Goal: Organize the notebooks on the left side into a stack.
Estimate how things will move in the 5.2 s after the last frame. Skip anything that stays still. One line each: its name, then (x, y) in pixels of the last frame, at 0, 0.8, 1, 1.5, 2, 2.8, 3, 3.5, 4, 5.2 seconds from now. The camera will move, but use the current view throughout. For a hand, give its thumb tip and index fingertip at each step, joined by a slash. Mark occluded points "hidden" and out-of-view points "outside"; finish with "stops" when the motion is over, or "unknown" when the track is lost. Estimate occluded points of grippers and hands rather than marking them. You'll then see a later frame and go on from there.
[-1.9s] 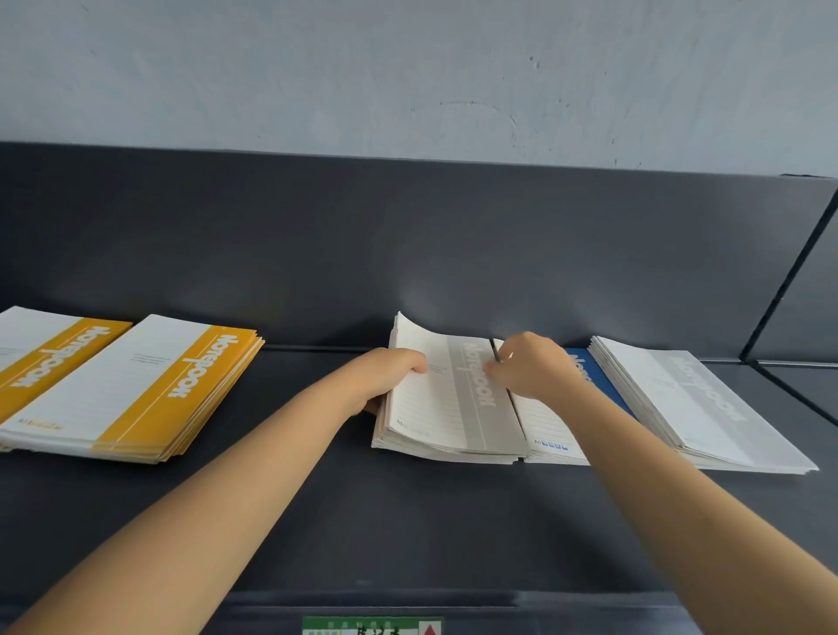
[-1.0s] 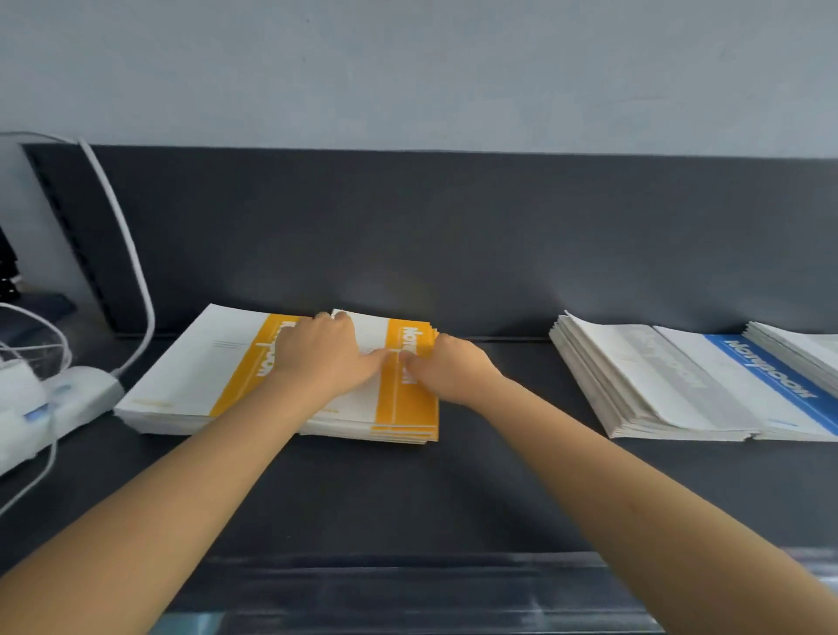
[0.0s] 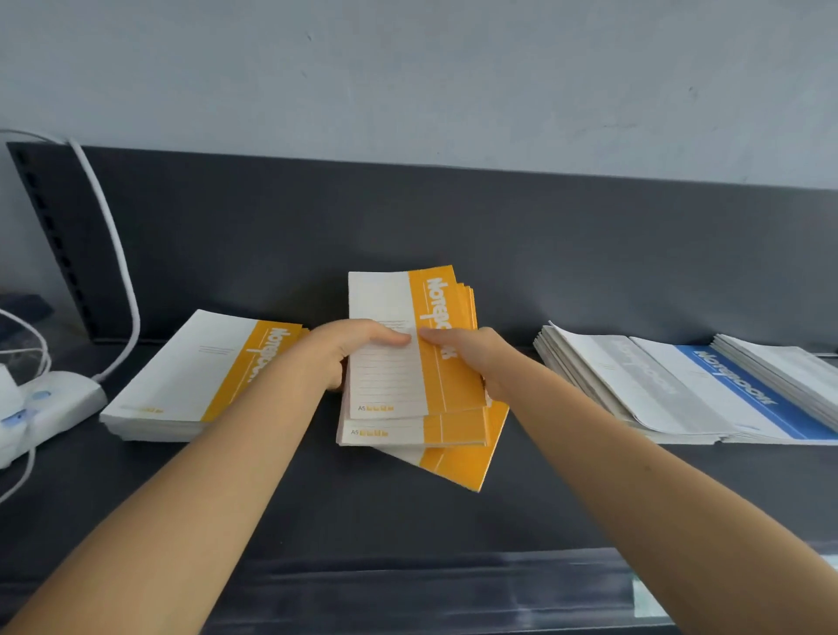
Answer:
yellow and white notebook stack: (410, 356) (452, 319) (464, 294) (475, 311) (482, 310) (475, 303) (473, 303) (477, 332) (510, 383) (520, 384)
yellow and white notebook stack: (207, 373) (207, 373) (207, 373) (207, 373) (207, 373) (207, 373) (207, 373) (207, 373) (207, 373) (232, 377)
left hand: (412, 351)/(400, 345) (443, 324)/(432, 284) (453, 310)/(430, 260) (467, 313)/(442, 269) (474, 314)/(448, 280) (462, 328)/(448, 291) (457, 342)/(442, 306) (446, 323)/(441, 318) (467, 361)/(475, 373) (233, 359)/(211, 365)
right hand: (417, 329)/(445, 339) (456, 281)/(519, 273) (468, 274)/(508, 260) (467, 313)/(486, 298) (475, 322)/(485, 297) (465, 326)/(475, 301) (466, 330)/(474, 306) (467, 334)/(506, 318) (516, 317)/(523, 296) (251, 365)/(273, 368)

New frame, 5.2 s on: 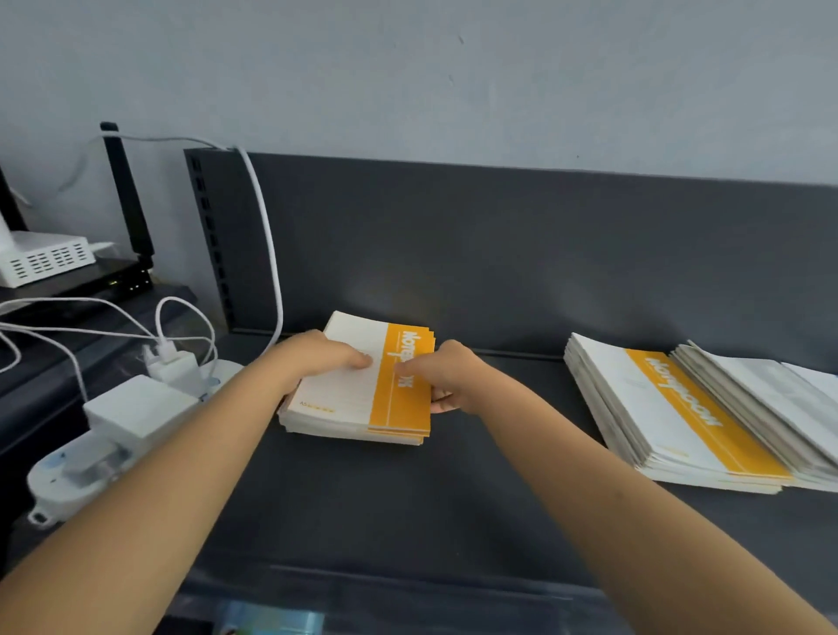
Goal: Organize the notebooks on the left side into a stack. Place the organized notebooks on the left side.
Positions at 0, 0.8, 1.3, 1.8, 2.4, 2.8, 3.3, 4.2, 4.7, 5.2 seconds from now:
yellow and white notebook stack: (674, 414) (674, 414) (674, 414) (674, 414) (674, 414) (674, 414) (674, 414) (674, 414) (690, 422) (674, 413)
yellow and white notebook stack: (364, 376) (519, 315) (533, 328) (524, 362) (515, 396) (525, 399) stops
gray and white notebook stack: (773, 412) (773, 412) (773, 412) (773, 412) (773, 412) (792, 420) (785, 422) (805, 421) (811, 423) (826, 435)
left hand: (372, 360)/(348, 363) (514, 320)/(499, 281) (519, 319)/(503, 285) (515, 320)/(504, 344) (525, 343)/(459, 316) (754, 392)/(723, 382) (766, 416)/(724, 395) (766, 396)/(758, 403) (681, 372)/(640, 369) (669, 393)/(604, 376)
right hand: (393, 367)/(412, 371) (520, 316)/(547, 293) (541, 312)/(549, 298) (527, 310)/(554, 340) (700, 356)/(736, 370) (786, 399)/(835, 408) (790, 403)/(821, 402) outside (814, 384)/(803, 366) (743, 398)/(743, 384)

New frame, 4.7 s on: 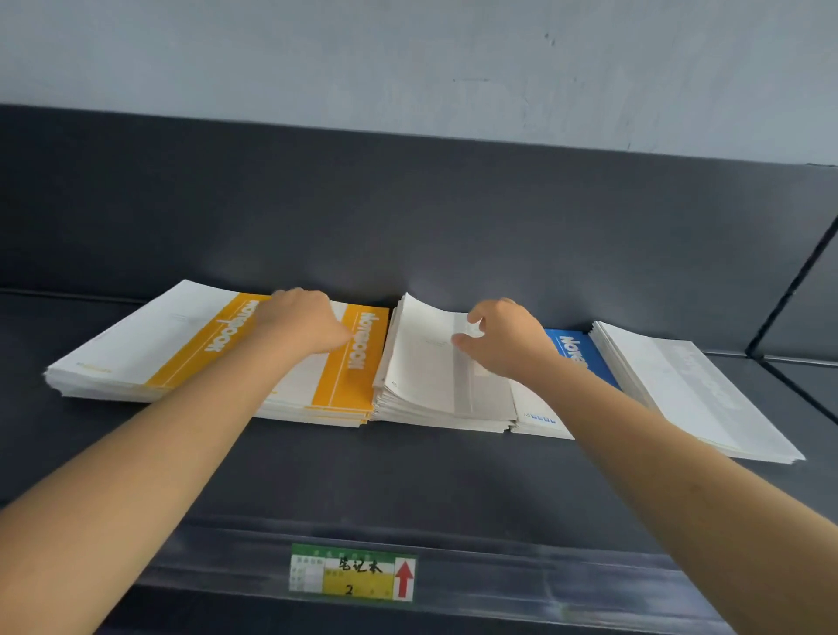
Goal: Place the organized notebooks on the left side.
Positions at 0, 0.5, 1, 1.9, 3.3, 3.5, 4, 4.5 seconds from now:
yellow and white notebook stack: (325, 365) (311, 357) (310, 336) (498, 301) (421, 365) (409, 366) stops
gray and white notebook stack: (445, 367) (440, 375) (440, 375) (446, 373) (285, 311) (283, 299) (269, 250) (262, 270)
left hand: (350, 322)/(318, 319) (320, 340)/(290, 328) (313, 316)/(318, 314) (438, 361)/(411, 351) (282, 297)/(286, 299) (279, 290)/(285, 290) (256, 266)/(257, 230) (255, 256)/(289, 252)
right hand: (455, 331)/(470, 316) (380, 343)/(409, 333) (382, 349)/(408, 338) (524, 285)/(524, 290) (449, 322)/(475, 323) (446, 303)/(466, 304) (294, 294)/(310, 260) (289, 265)/(307, 240)

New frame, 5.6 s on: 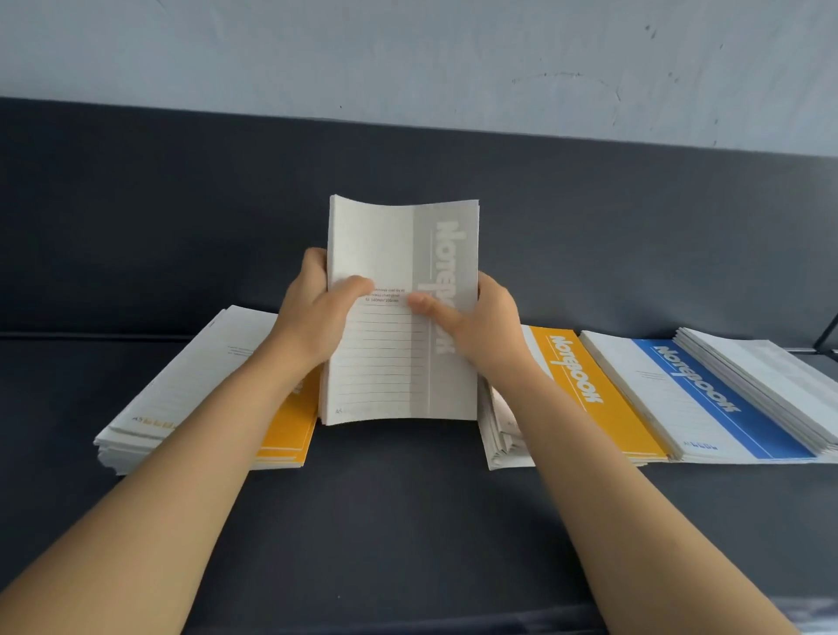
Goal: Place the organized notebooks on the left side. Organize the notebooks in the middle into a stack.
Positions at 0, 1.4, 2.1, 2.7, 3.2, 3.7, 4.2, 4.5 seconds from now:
yellow and white notebook stack: (563, 394) (563, 394) (568, 392) (573, 390) (580, 391) (586, 324) (603, 334) (598, 334)
gray and white notebook stack: (402, 310) (422, 376) stops
left hand: (368, 276)/(348, 261) (421, 323)/(418, 295) (551, 358)/(505, 351) (563, 348)/(515, 338) (548, 351)/(506, 342) (529, 301)/(526, 285) (558, 312)/(549, 316) (557, 332)/(547, 327)
right hand: (407, 292)/(432, 280) (468, 325)/(474, 315) (551, 353)/(565, 346) (549, 343)/(564, 331) (553, 346)/(562, 328) (593, 284)/(580, 303) (593, 293)/(591, 299) (591, 294)/(585, 301)

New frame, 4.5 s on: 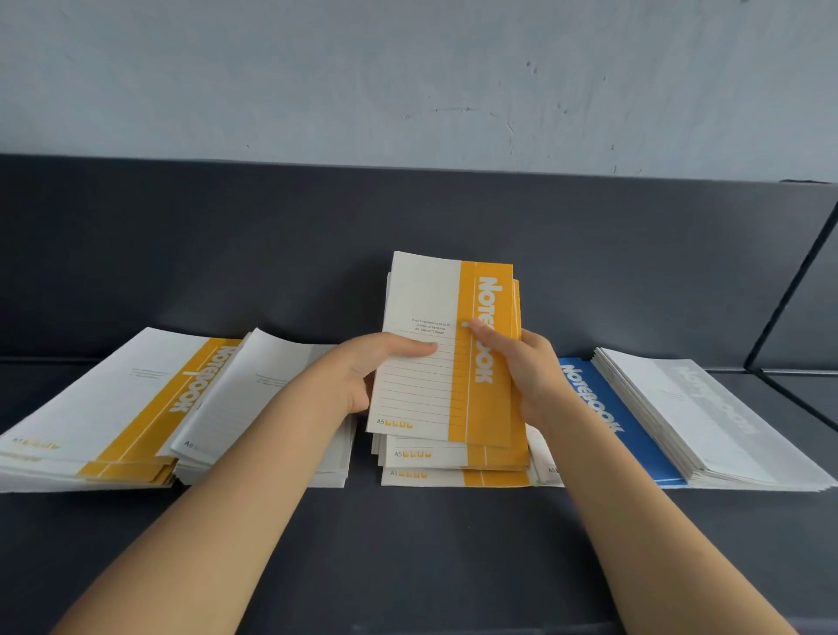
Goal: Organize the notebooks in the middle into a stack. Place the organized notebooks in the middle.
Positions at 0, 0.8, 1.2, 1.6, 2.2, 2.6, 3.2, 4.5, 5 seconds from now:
yellow and white notebook stack: (449, 361) (449, 330) (446, 341) (447, 335) (447, 336) (449, 332) (447, 329) (434, 402) (450, 410)
left hand: (437, 356)/(436, 351) (437, 320)/(386, 260) (434, 346)/(418, 298) (436, 332)/(414, 293) (438, 329)/(415, 302) (442, 320)/(412, 281) (445, 331)/(415, 298) (420, 380)/(390, 357) (444, 389)/(414, 372)
right hand: (474, 320)/(480, 325) (456, 315)/(504, 266) (456, 322)/(471, 302) (456, 331)/(466, 304) (452, 339)/(459, 311) (454, 328)/(461, 304) (447, 341)/(457, 315) (430, 359)/(463, 352) (508, 375)/(512, 364)

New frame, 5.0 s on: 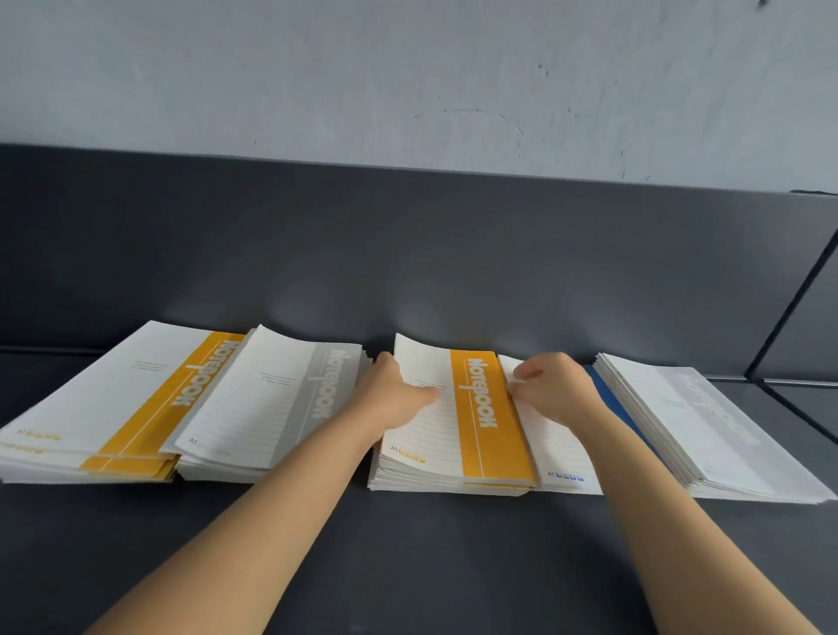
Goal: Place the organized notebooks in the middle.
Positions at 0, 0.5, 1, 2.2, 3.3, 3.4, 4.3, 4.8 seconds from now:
yellow and white notebook stack: (124, 401) (124, 401) (124, 401) (124, 401) (124, 401) (124, 401) (186, 399) (178, 358)
gray and white notebook stack: (272, 402) (272, 402) (269, 419) (270, 416) (294, 416) (284, 419) (288, 407) (288, 407)
left hand: (446, 391)/(415, 373) (449, 390)/(421, 371) (309, 373)/(282, 342) (306, 401)/(259, 335) (286, 399)/(279, 385) (283, 389)/(273, 377) (119, 380)/(138, 368) (105, 348)/(131, 328)
right hand: (509, 378)/(514, 367) (518, 378)/(511, 376) (388, 360)/(391, 345) (320, 393)/(343, 384) (318, 394)/(349, 385) (298, 383)/(332, 378) (147, 373)/(218, 400) (125, 329)/(209, 350)

